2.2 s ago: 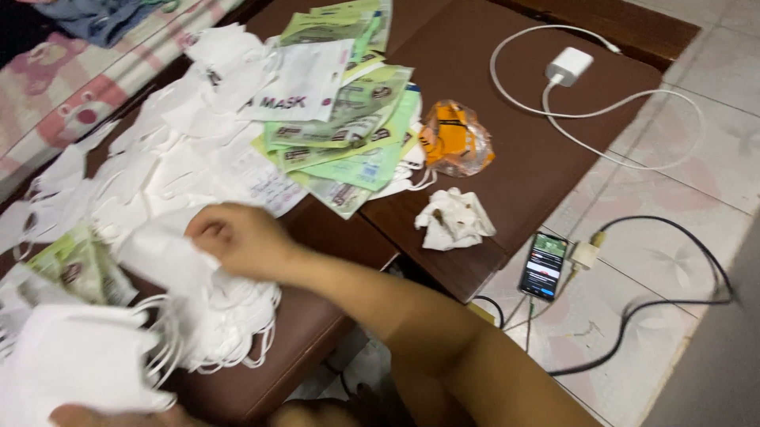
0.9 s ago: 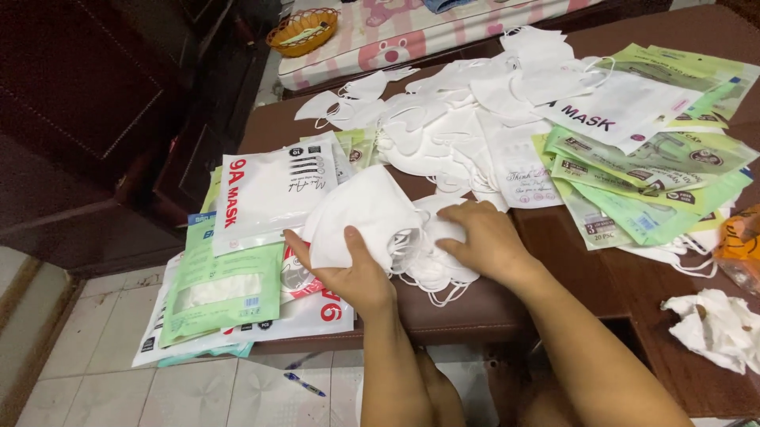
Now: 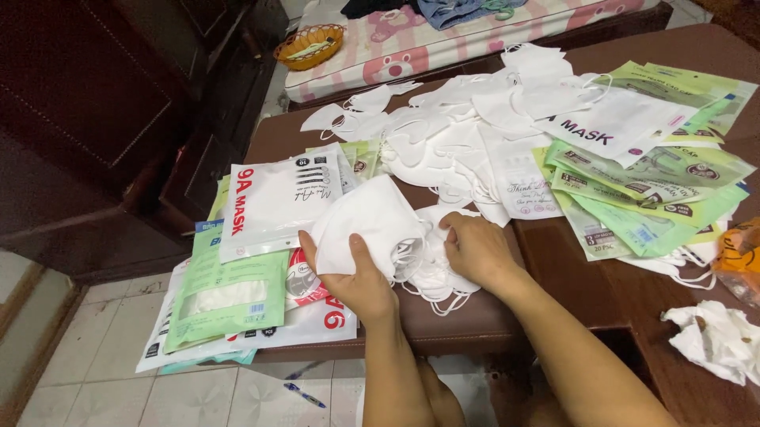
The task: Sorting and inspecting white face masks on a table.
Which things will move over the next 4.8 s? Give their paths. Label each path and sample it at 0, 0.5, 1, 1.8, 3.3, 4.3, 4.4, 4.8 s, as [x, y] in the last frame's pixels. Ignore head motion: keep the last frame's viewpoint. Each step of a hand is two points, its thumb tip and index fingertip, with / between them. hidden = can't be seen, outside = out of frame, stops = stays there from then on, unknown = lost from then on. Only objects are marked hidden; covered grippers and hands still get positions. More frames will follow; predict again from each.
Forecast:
stack of white face masks: [369, 229] [382, 233] [399, 241] [370, 233] [352, 231] [375, 225] stops
white face mask: [442, 240] [464, 183] [403, 226] hidden hidden hidden hidden hidden
left hand: [359, 237]/[303, 235] [375, 234]/[314, 220] [394, 225]/[360, 205] [351, 241]/[306, 228] [337, 243]/[280, 248] [351, 237]/[342, 231] stops
right hand: [453, 244]/[444, 228] [481, 199]/[479, 174] [439, 240]/[427, 226] [453, 229]/[453, 219] [463, 222]/[461, 212] [438, 253]/[450, 206] [430, 274]/[444, 212] [443, 265]/[444, 213]

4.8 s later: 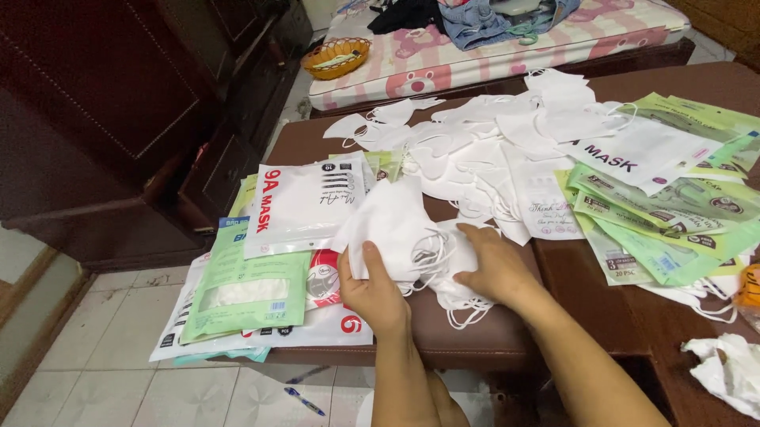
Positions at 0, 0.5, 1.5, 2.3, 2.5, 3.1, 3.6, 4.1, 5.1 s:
stack of white face masks: [394, 231] [415, 240] [436, 254] [436, 242] [433, 239] [431, 241] [430, 250] [434, 240] [448, 243]
white face mask: [460, 255] [484, 239] [464, 207] hidden hidden hidden hidden hidden hidden
white face mask: hidden hidden hidden [492, 225] [490, 223] [498, 216] [484, 245] hidden hidden
white face mask: hidden hidden hidden hidden hidden hidden hidden [497, 242] [530, 165]
left hand: [368, 243]/[359, 237] [389, 249]/[376, 223] [406, 249]/[416, 234] [403, 235]/[401, 227] [401, 235]/[399, 226] [398, 235]/[396, 229] [416, 235]/[417, 235] [399, 233]/[395, 231] [425, 230]/[415, 225]
right hand: [458, 277]/[462, 226] [490, 249]/[522, 188] [507, 217]/[512, 187] [483, 239]/[518, 205] [484, 244]/[511, 207] [525, 222]/[515, 206] [519, 215]/[519, 200] [498, 217]/[503, 201] [529, 201]/[533, 189]

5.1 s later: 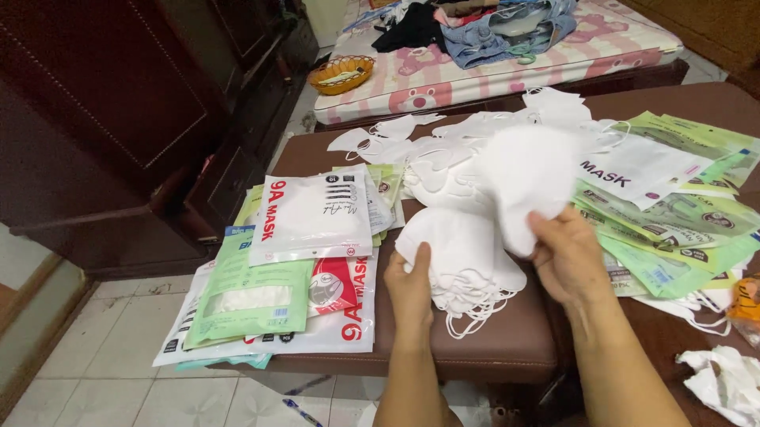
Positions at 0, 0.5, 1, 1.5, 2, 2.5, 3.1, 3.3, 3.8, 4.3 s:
stack of white face masks: [449, 255] [438, 258] [383, 245] [396, 244] [396, 242] [398, 242] [397, 242] [393, 242] [415, 248] [397, 245]
white face mask: [528, 180] [443, 243] hidden hidden hidden hidden hidden hidden hidden hidden
white face mask: hidden hidden [459, 252] [473, 253] [469, 254] [477, 253] [478, 253] [497, 205] [412, 236] hidden
left hand: [426, 243]/[416, 237] [420, 247]/[400, 235] [366, 257]/[337, 252] [381, 259]/[381, 249] [382, 259]/[378, 243] [384, 258]/[381, 242] [382, 258]/[379, 242] [382, 256]/[377, 242] [403, 246]/[387, 237] [383, 260]/[388, 245]
right hand: [527, 215]/[531, 203] [455, 268]/[462, 269] [462, 268]/[473, 245] [494, 268]/[498, 256] [477, 265]/[481, 247] [491, 263]/[510, 233] [490, 264]/[503, 234] [513, 229]/[522, 206] [473, 254]/[485, 231] [490, 253]/[499, 226]

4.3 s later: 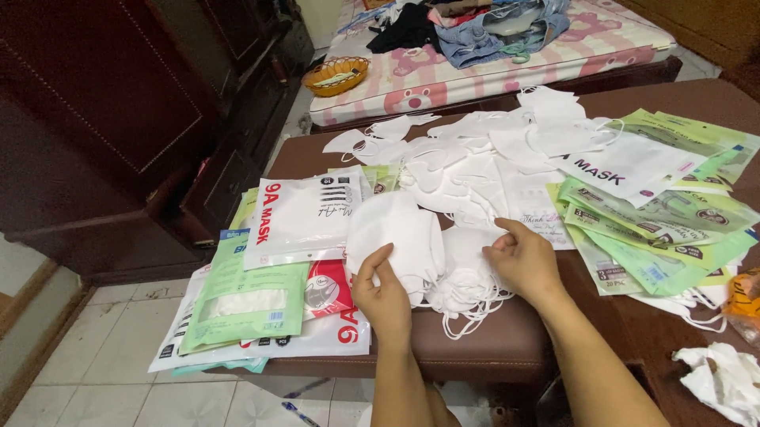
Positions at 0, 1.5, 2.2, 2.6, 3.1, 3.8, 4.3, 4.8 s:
stack of white face masks: [395, 246] [408, 242] [433, 242] [423, 247] [394, 249] [413, 261] [373, 251] [382, 253]
white face mask: hidden hidden [447, 219] [431, 243] hidden hidden hidden hidden
white face mask: hidden hidden hidden hidden [456, 255] [433, 239] hidden hidden
left hand: [382, 260]/[386, 245] [395, 253]/[361, 237] [405, 248]/[405, 244] [418, 251]/[402, 232] [390, 260]/[356, 254] [404, 251]/[400, 239] [343, 264]/[342, 258] [347, 262]/[349, 259]
right hand: [489, 252]/[498, 224] [467, 266]/[479, 236] [481, 228]/[482, 212] [448, 253]/[452, 230] [447, 272]/[456, 264] [464, 245]/[467, 235] [489, 247]/[490, 234] [464, 270]/[471, 240]

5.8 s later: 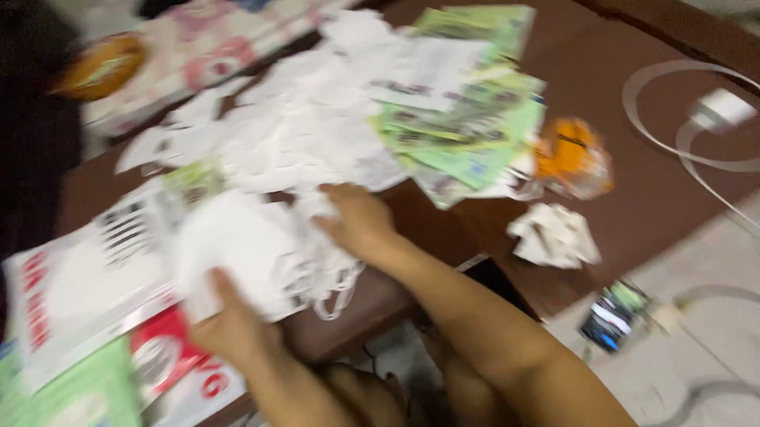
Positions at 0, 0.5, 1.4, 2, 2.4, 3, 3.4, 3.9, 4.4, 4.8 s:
stack of white face masks: [243, 255] [236, 252] [241, 257] [236, 268] [265, 263] [271, 268] [271, 267] [212, 267] [196, 280] [235, 267]
white face mask: [318, 225] [301, 199] hidden hidden hidden hidden hidden hidden hidden hidden
white face mask: hidden hidden [318, 223] [327, 209] [307, 166] [263, 239] [259, 238] [201, 256] hidden hidden
white face mask: hidden hidden hidden hidden hidden hidden hidden hidden [310, 239] [291, 180]
left hand: [223, 265]/[204, 267] [221, 266]/[197, 255] [216, 270]/[190, 266] [200, 280]/[186, 279] [231, 262]/[220, 258] [248, 261]/[200, 261] [234, 263]/[223, 270] [181, 298]/[172, 289] [144, 318]/[144, 307] [192, 282]/[191, 270]
right hand: [313, 221]/[320, 188] [319, 197]/[314, 178] [327, 233]/[337, 207] [350, 201]/[354, 158] [343, 167]/[348, 120] [301, 234]/[292, 215] [298, 235]/[292, 218] [313, 211]/[308, 198] [311, 250]/[308, 210] [312, 197]/[313, 177]

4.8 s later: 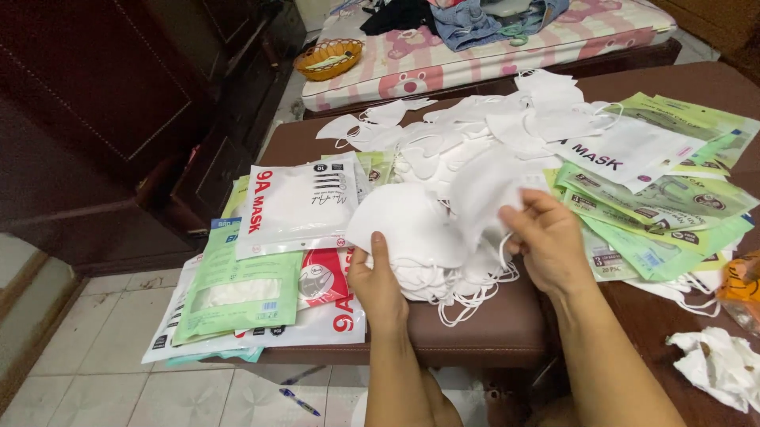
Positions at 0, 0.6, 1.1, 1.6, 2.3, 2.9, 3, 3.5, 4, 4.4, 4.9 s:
stack of white face masks: [407, 237] [417, 242] [421, 243] [438, 254] [412, 238] [409, 239] [408, 239] [439, 245] [437, 247] [379, 244] [396, 251]
white face mask: [487, 190] [415, 231] hidden hidden hidden hidden hidden hidden hidden hidden hidden
white face mask: hidden [483, 237] [484, 233] [443, 222] hidden hidden hidden hidden hidden hidden hidden
white face mask: hidden hidden hidden hidden [481, 243] [475, 238] [480, 228] [532, 201] [449, 231] [373, 242] [388, 248]
left hand: [378, 232]/[374, 224] [397, 233]/[385, 223] [399, 234]/[390, 225] [406, 228]/[407, 227] [388, 231]/[380, 225] [385, 231]/[378, 225] [384, 230]/[377, 225] [429, 236]/[416, 227] [430, 229]/[422, 215] [366, 249]/[295, 250] [377, 244]/[347, 226]
right hand: [499, 211]/[505, 195] [485, 253]/[503, 221] [512, 221]/[512, 211] [506, 213]/[507, 198] [488, 252]/[501, 220] [491, 243]/[497, 216] [501, 228]/[512, 200] [573, 192]/[572, 185] [472, 225]/[473, 216] [477, 231]/[483, 219] [472, 244]/[470, 233]

